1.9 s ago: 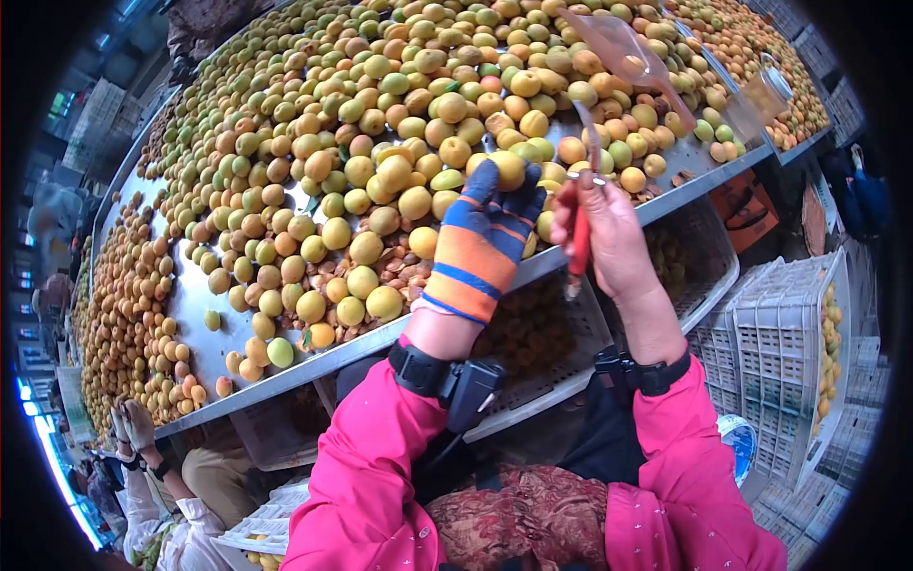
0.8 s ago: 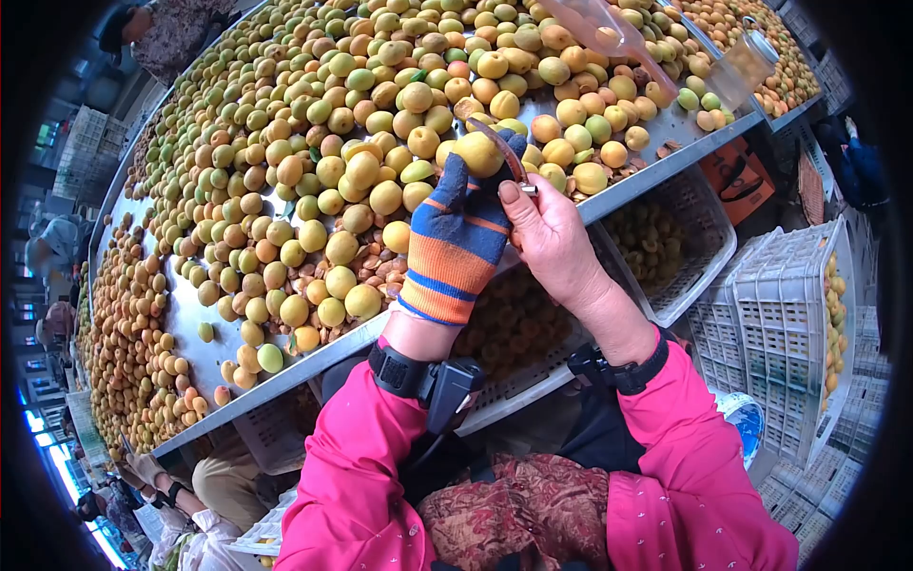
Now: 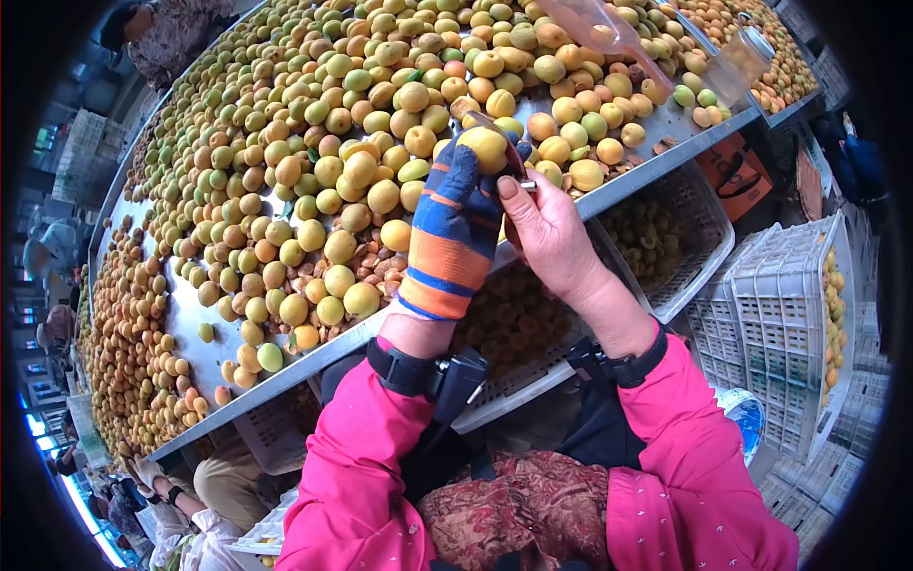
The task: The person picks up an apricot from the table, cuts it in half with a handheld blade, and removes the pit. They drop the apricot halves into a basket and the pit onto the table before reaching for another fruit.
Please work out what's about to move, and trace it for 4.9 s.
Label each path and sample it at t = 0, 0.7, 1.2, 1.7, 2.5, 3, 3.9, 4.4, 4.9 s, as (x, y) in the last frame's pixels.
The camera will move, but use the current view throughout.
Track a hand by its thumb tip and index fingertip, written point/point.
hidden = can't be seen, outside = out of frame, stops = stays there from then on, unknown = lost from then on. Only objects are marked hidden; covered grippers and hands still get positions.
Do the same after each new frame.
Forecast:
yellow-green apricot: (482, 150) (464, 148) (465, 140) (459, 146) (470, 143) (470, 147) (450, 152) (464, 151) (452, 136)
red-handled curved knife: (524, 183) (508, 190) (512, 186) (523, 172) (510, 189) (516, 186) (519, 186) (498, 207) (518, 177)
left hand: (451, 152)/(489, 136) (445, 149)/(482, 135) (454, 144)/(478, 119) (464, 157)/(460, 122) (448, 146)/(473, 134) (444, 147)/(466, 130) (442, 152)/(446, 128) (441, 157)/(470, 151) (416, 137)/(453, 120)
right hand: (499, 185)/(491, 195) (488, 191)/(474, 187) (496, 189)/(472, 186) (497, 183)/(489, 188) (497, 187)/(469, 189) (498, 188)/(473, 188) (486, 200)/(479, 189) (483, 201)/(462, 186) (493, 185)/(479, 190)

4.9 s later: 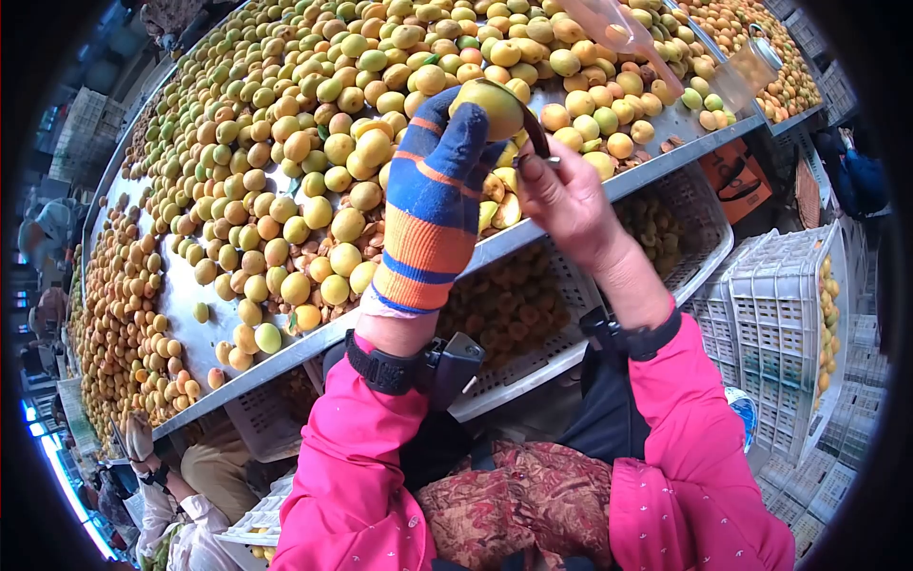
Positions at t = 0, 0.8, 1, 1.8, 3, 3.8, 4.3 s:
yellow-green apricot: (488, 110) (472, 121) (496, 128) (517, 162) hidden hidden hidden
red-handled curved knife: (545, 157) (562, 156) (600, 150) (547, 157) (598, 153) (660, 148) (695, 160)
left hand: (455, 106)/(487, 96) (483, 130)/(475, 101) (470, 121)/(488, 103) (475, 139)/(500, 150) (580, 134)/(577, 148) (610, 82)/(613, 98) (709, 140)/(695, 158)
right hand: (523, 162)/(503, 168) (534, 166)/(538, 177) (568, 161)/(563, 168) (530, 165)/(531, 156) (594, 142)/(553, 176) (667, 142)/(627, 146) (698, 145)/(663, 171)

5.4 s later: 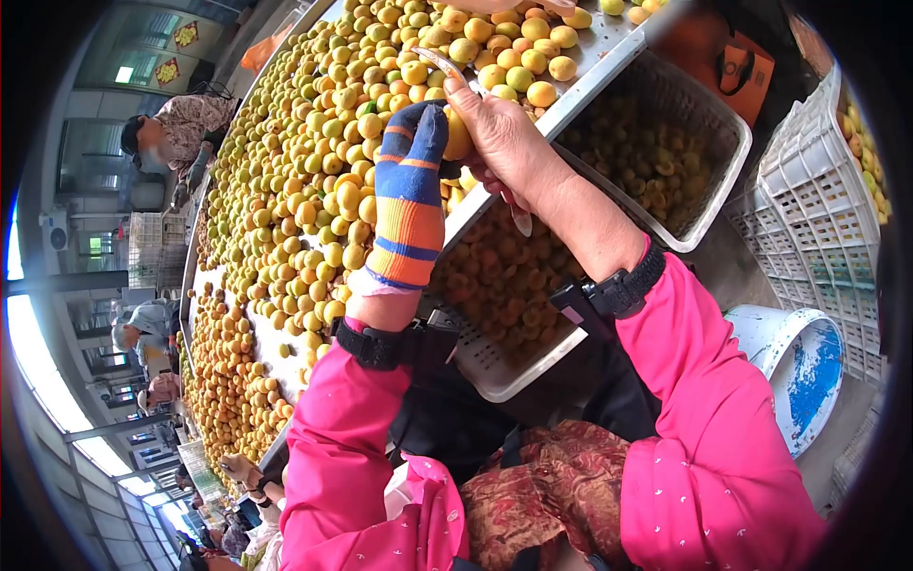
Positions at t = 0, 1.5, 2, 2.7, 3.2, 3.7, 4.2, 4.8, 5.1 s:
yellow-green apricot: (452, 134) (344, 192) (343, 193) (368, 162) (391, 161) (338, 188) (325, 185) (409, 160) (411, 167)
red-handled curved knife: (468, 91) (414, 178) (411, 199) (411, 176) (422, 181) (418, 145) (403, 153) (398, 141) (398, 141)
left hand: (419, 103)/(441, 106) (289, 189)/(346, 172) (288, 192)/(346, 170) (352, 163)/(375, 146) (372, 162)/(406, 146) (320, 185)/(347, 170) (303, 188)/(334, 172) (385, 156)/(415, 137) (399, 168)/(419, 151)
right hand: (453, 81)/(453, 132) (392, 191)/(414, 196) (383, 211)/(402, 204) (385, 185)/(400, 179) (401, 193)/(416, 185) (386, 154)/(402, 169) (400, 148)/(422, 129) (375, 180)/(386, 128) (377, 177)/(388, 138)

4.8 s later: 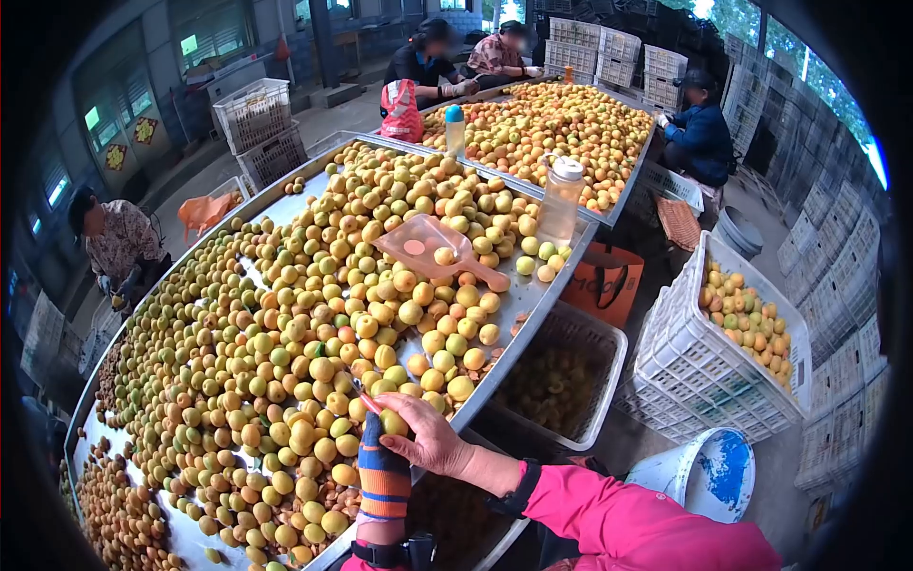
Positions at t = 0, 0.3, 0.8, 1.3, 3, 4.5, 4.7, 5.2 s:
yellow-green apricot: (394, 423) (389, 426) (388, 426) (380, 422) (387, 421) (391, 420) (387, 418) (363, 416)
left hand: (363, 413)/(385, 397) (369, 421)/(382, 407) (357, 417)/(379, 404) (355, 415)/(379, 407) (390, 426)/(381, 414) (387, 426)/(379, 404) (375, 418)/(376, 404) (362, 421)/(355, 404)

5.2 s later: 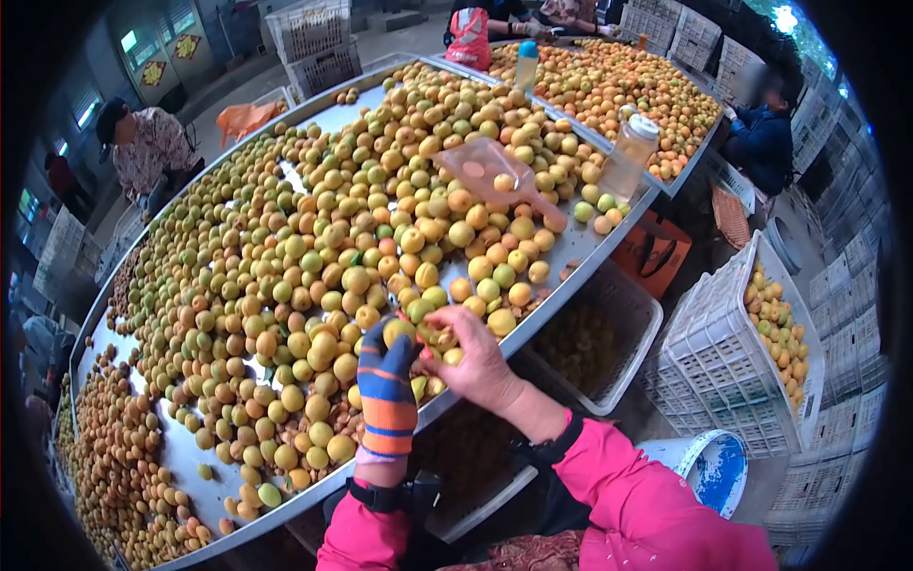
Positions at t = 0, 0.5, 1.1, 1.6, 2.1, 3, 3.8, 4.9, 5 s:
yellow-green apricot: (399, 335) (333, 343) (380, 353) (390, 359) (350, 357) (356, 347) (386, 332) (381, 332) (411, 334)
red-handled curved knife: (409, 323) (409, 323) (399, 312) (431, 291) (422, 364) (415, 364) (422, 353) (482, 332) (464, 304)
left hand: (399, 341)/(393, 321) (300, 336)/(332, 321) (343, 342)/(383, 329) (350, 337)/(393, 333) (301, 341)/(353, 338) (313, 335)/(361, 326) (377, 333)/(390, 321) (369, 335)/(383, 317) (406, 340)/(407, 312)
right hand: (427, 357)/(438, 320) (414, 347)/(424, 320) (422, 336)/(412, 327) (422, 333)/(420, 327) (413, 377)/(413, 376) (400, 376)/(413, 375) (410, 361)/(418, 363) (451, 342)/(449, 354) (457, 314)/(444, 326)

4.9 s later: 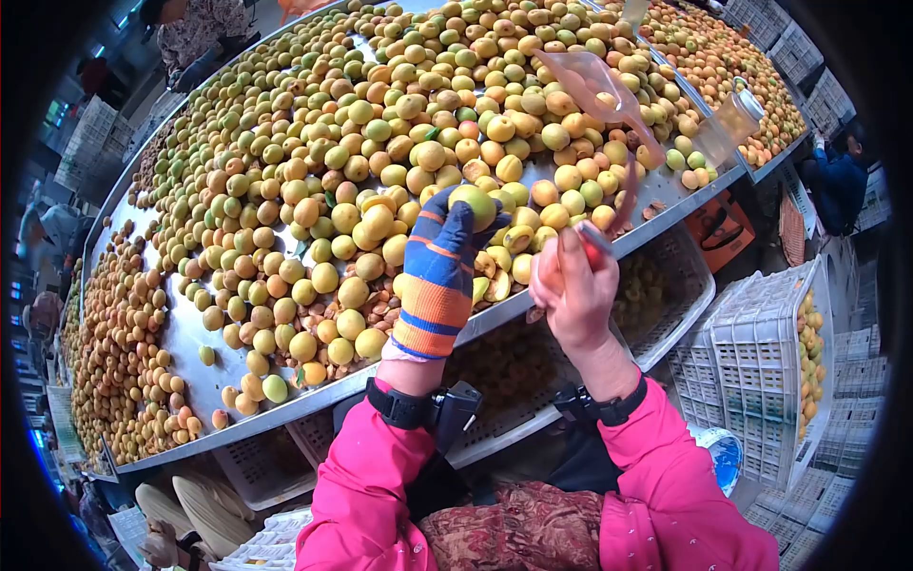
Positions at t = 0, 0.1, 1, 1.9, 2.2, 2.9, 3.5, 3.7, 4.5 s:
yellow-green apricot: (472, 208) (510, 220) (521, 227) hidden hidden hidden hidden (436, 322) hidden
red-handled curved knife: (598, 238) (573, 203) (538, 234) (518, 214) (526, 209) (443, 280) (418, 302) (449, 282) (506, 252)
left hand: (459, 208)/(476, 193) (506, 223)/(507, 194) (513, 235)/(509, 233) (529, 250)/(516, 258) (504, 252)/(491, 255) (380, 286)/(378, 299) (380, 299)/(380, 281) (365, 285)/(409, 295) (498, 250)/(500, 253)
right hand: (568, 239)/(554, 254) (570, 210)/(544, 221) (537, 231)/(506, 241) (531, 257)/(497, 246) (534, 251)/(504, 243) (450, 302)/(429, 280) (415, 329)/(414, 295) (460, 300)/(440, 290) (511, 252)/(475, 276)

